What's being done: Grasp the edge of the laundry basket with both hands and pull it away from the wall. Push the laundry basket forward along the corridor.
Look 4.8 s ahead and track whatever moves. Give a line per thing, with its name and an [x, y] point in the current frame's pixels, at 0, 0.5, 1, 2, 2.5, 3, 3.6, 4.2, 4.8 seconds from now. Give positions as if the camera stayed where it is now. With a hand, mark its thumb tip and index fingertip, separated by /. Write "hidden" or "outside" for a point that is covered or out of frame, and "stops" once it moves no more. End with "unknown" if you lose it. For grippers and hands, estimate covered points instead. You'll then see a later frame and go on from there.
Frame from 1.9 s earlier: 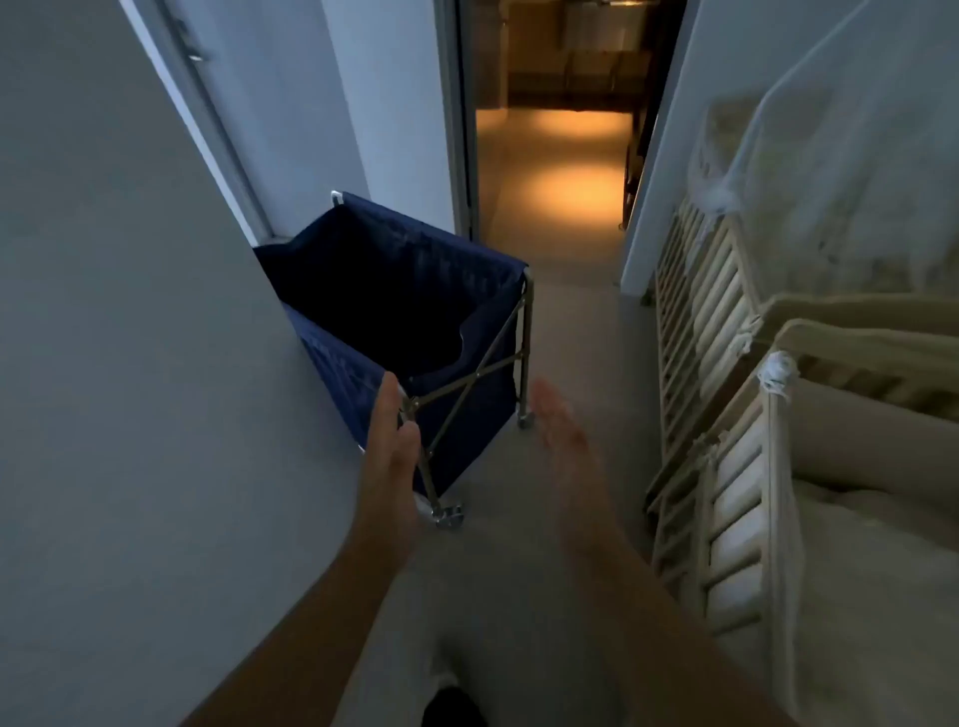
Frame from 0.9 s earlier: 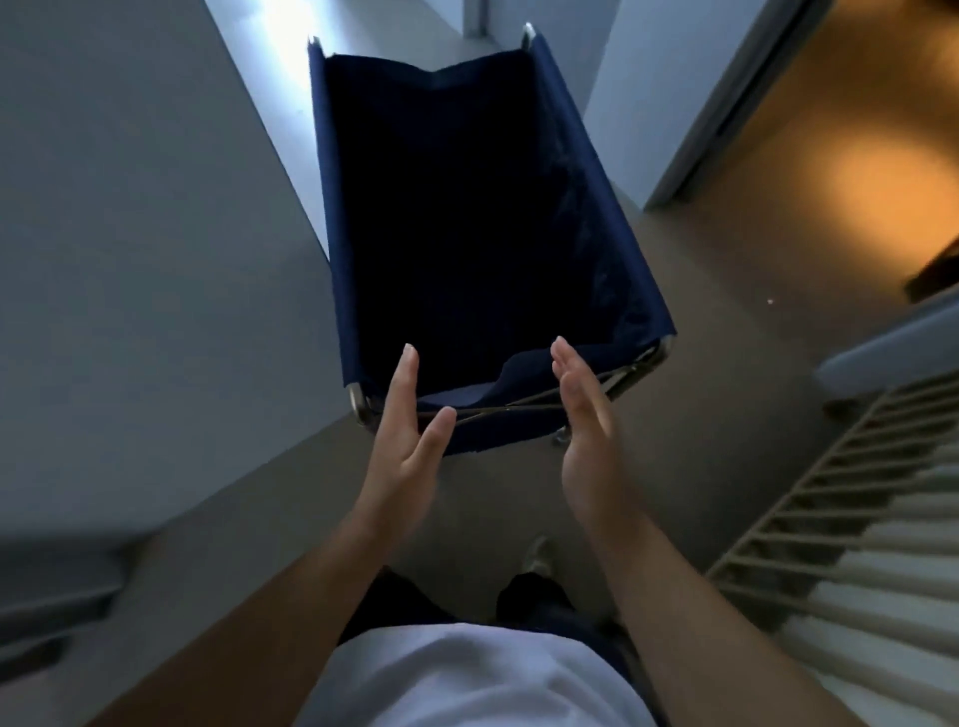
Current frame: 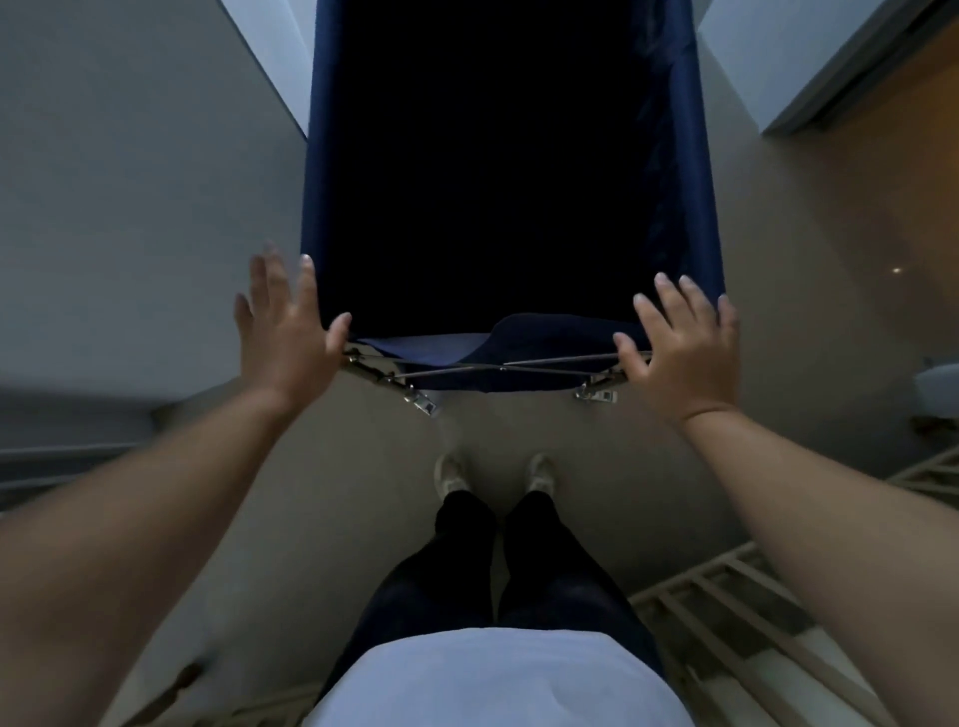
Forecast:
navy blue wheeled laundry basket: [506, 157] [490, 184] [496, 187] [507, 114] [507, 101] [507, 73] [502, 16] outside outside
left hand: [342, 318]/[302, 264] [353, 309]/[323, 272] [365, 273]/[353, 244] [392, 244]/[369, 190] [396, 224]/[376, 174] [393, 174]/[378, 131] [394, 97]/[382, 53] [393, 59]/[380, 15] outside
right hand: [628, 330]/[646, 297] [673, 307]/[679, 287] [700, 270]/[696, 245] [675, 213]/[712, 156] [698, 176]/[718, 142] [701, 122]/[714, 108] [689, 44]/[705, 18] [680, 8]/outside outside

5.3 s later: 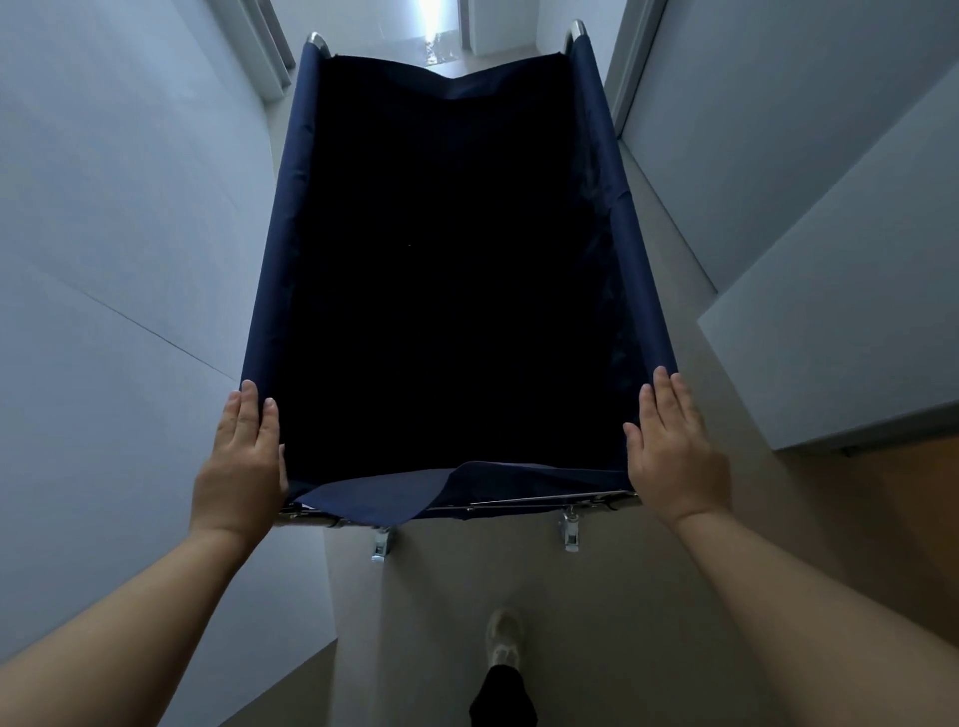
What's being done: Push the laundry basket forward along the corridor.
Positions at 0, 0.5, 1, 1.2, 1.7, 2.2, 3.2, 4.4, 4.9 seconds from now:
navy blue wheeled laundry basket: [454, 285] [459, 230] [447, 184] [443, 160] [434, 99] [425, 57] outside outside outside
left hand: [279, 455]/[270, 410] [286, 407]/[290, 355] [292, 356]/[298, 311] [293, 325]/[300, 285] [298, 255]/[305, 217] [297, 208]/[306, 173] [300, 113]/[299, 85] outside outside
right hand: [632, 424]/[646, 393] [629, 345]/[643, 318] [616, 281]/[627, 260] [607, 252]/[617, 234] [585, 187]/[598, 176] [564, 133]/[578, 126] [534, 41]/[543, 39] outside outside

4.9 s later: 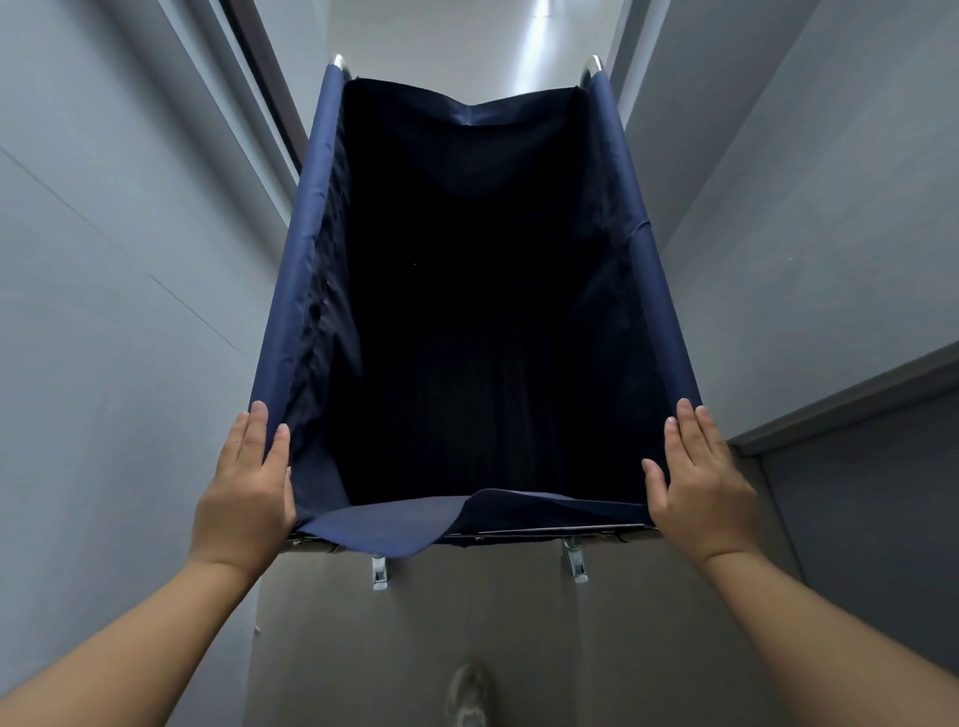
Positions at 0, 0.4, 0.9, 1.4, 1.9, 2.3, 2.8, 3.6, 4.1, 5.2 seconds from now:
navy blue wheeled laundry basket: [474, 310] [472, 251] [467, 167] [463, 111] [458, 73] [452, 41] [448, 2] outside outside outside
left hand: [280, 468]/[279, 435] [284, 396]/[287, 366] [296, 300]/[303, 280] [306, 225]/[313, 215] [316, 178]/[322, 166] [321, 138]/[326, 127] [327, 93]/[333, 83] [334, 57]/[342, 38] [343, 23]/[348, 5] outside
right hand: [652, 458]/[669, 429] [631, 384]/[651, 360] [609, 279]/[623, 264] [596, 218]/[607, 199] [581, 166]/[589, 154] [570, 130]/[578, 120] [557, 86]/[568, 81] [545, 38]/[558, 31] [542, 8]/[553, 2] outside

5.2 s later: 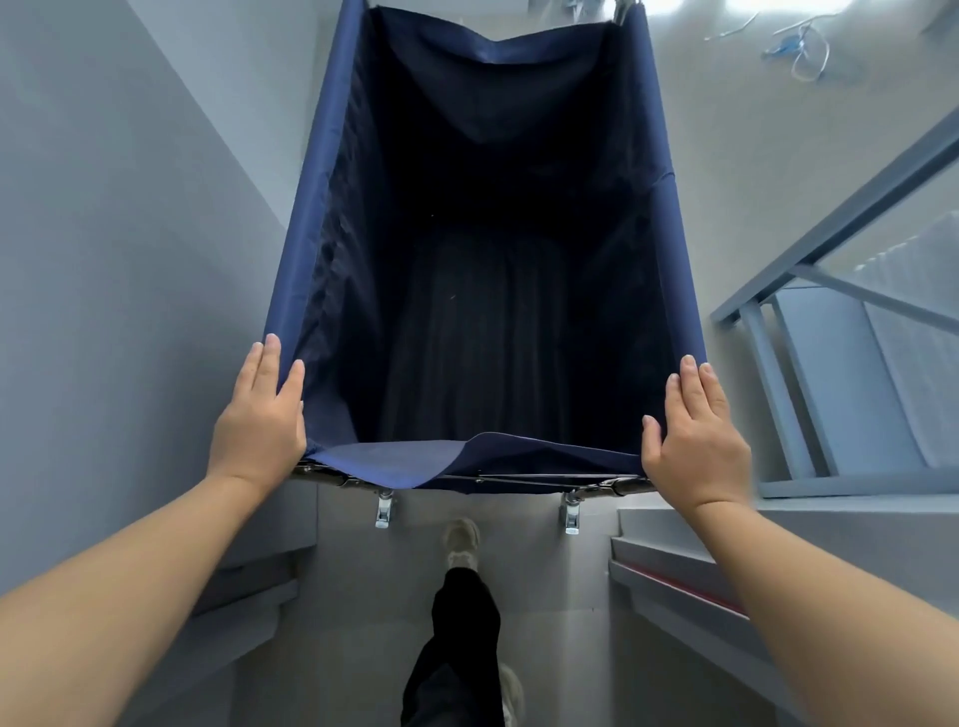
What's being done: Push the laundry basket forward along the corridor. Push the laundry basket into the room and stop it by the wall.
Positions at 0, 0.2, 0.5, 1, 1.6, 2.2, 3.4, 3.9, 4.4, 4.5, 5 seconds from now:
navy blue wheeled laundry basket: [490, 252] [497, 218] [512, 175] [542, 124] [587, 68] [618, 15] outside outside outside outside outside
left hand: [291, 407]/[293, 371] [308, 366]/[307, 331] [340, 315]/[333, 283] [400, 261]/[378, 224] [456, 186]/[428, 164] [477, 124]/[467, 108] [537, 7]/outside outside outside outside outside
right hand: [656, 419]/[676, 384] [653, 387]/[677, 355] [655, 344]/[687, 302] [662, 284]/[706, 246] [697, 211]/[736, 192] [725, 142]/[757, 127] [761, 7]/[785, 2] outside outside outside outside

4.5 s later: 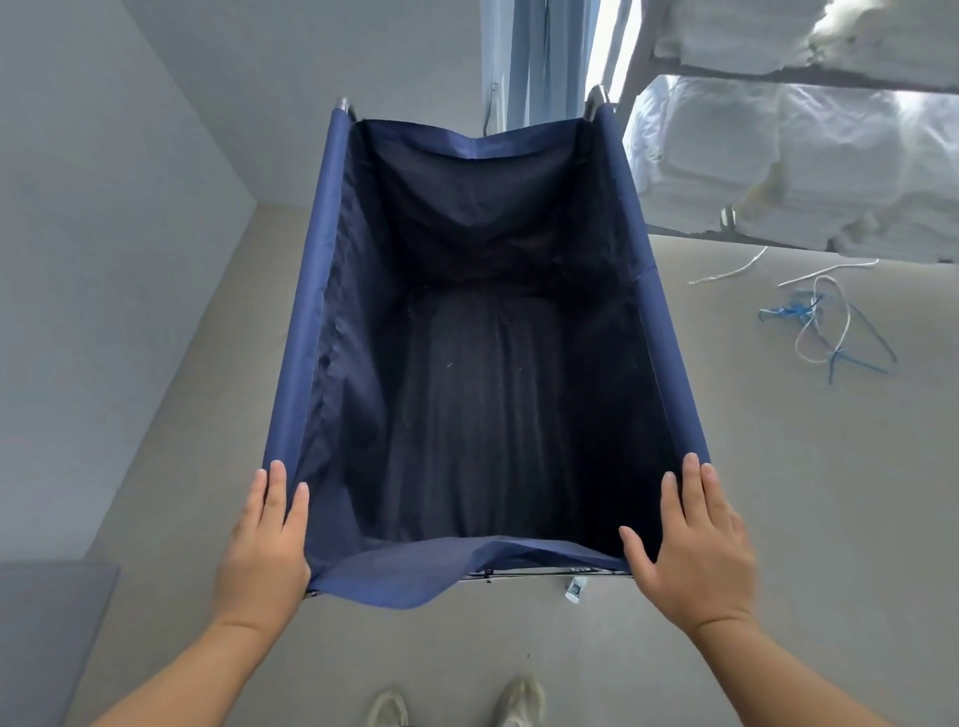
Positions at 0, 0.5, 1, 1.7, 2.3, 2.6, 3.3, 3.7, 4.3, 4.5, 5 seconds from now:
navy blue wheeled laundry basket: [479, 355] [493, 288] [490, 212] [496, 168] [514, 133] [528, 131] [549, 142] [578, 169] [631, 204] [646, 213] [665, 197]
left hand: [266, 546]/[295, 501] [328, 457]/[336, 425] [351, 378]/[363, 352] [388, 333]/[391, 315] [443, 294]/[421, 291] [458, 299]/[444, 286] [483, 324]/[470, 307] [544, 383]/[519, 345] [654, 444]/[612, 405] [692, 451]/[647, 416] [749, 428]/[694, 392]
right hand: [631, 527]/[671, 486] [648, 419]/[681, 384] [642, 318]/[666, 293] [645, 250]/[662, 230] [664, 204]/[670, 181] [676, 201]/[678, 175] [700, 208]/[698, 182] [736, 220]/[729, 192] [787, 227]/[769, 197] [804, 228]/[784, 199] [809, 200]/[785, 174]

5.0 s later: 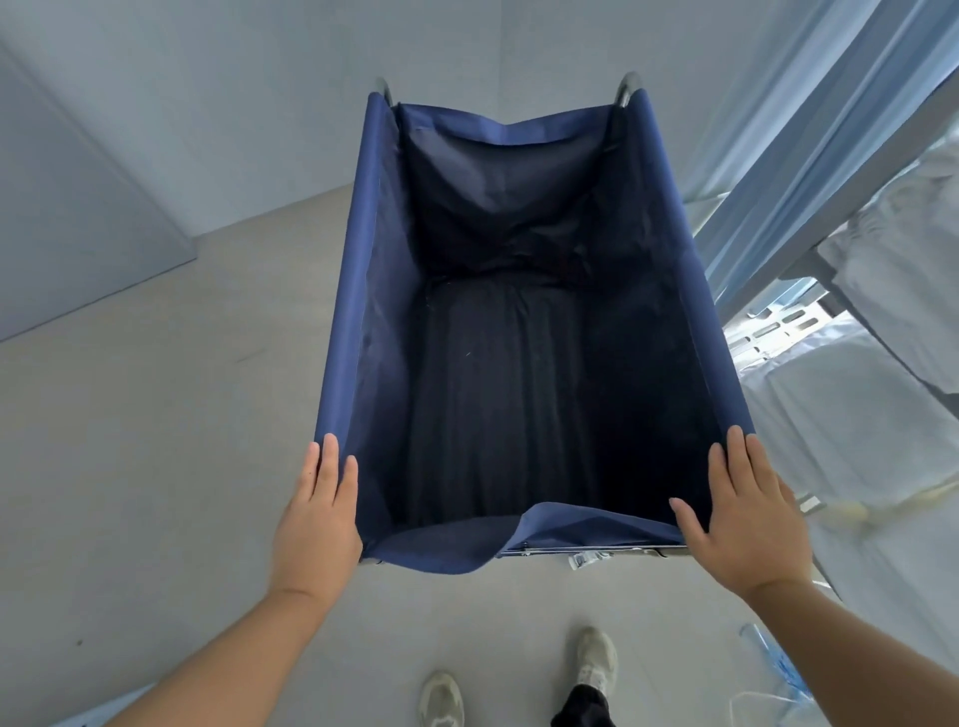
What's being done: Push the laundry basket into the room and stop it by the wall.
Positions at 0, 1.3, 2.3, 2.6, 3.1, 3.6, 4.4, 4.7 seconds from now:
navy blue wheeled laundry basket: [520, 330] [504, 154] [474, 50] [472, 34] [466, 15] [463, 17] outside outside
left hand: [309, 545]/[337, 480] [374, 334]/[383, 295] [369, 187]/[374, 161] [377, 166]/[380, 141] [397, 136]/[394, 126] [585, 88]/[564, 67] [589, 65]/[613, 17] [594, 64]/[616, 17]
right hand: [678, 496]/[720, 458] [643, 251]/[666, 223] [587, 120]/[607, 106] [584, 101]/[603, 87] [587, 78]/[602, 67] [617, 91]/[605, 62] [601, 70]/[630, 48] [602, 68]/[635, 45]

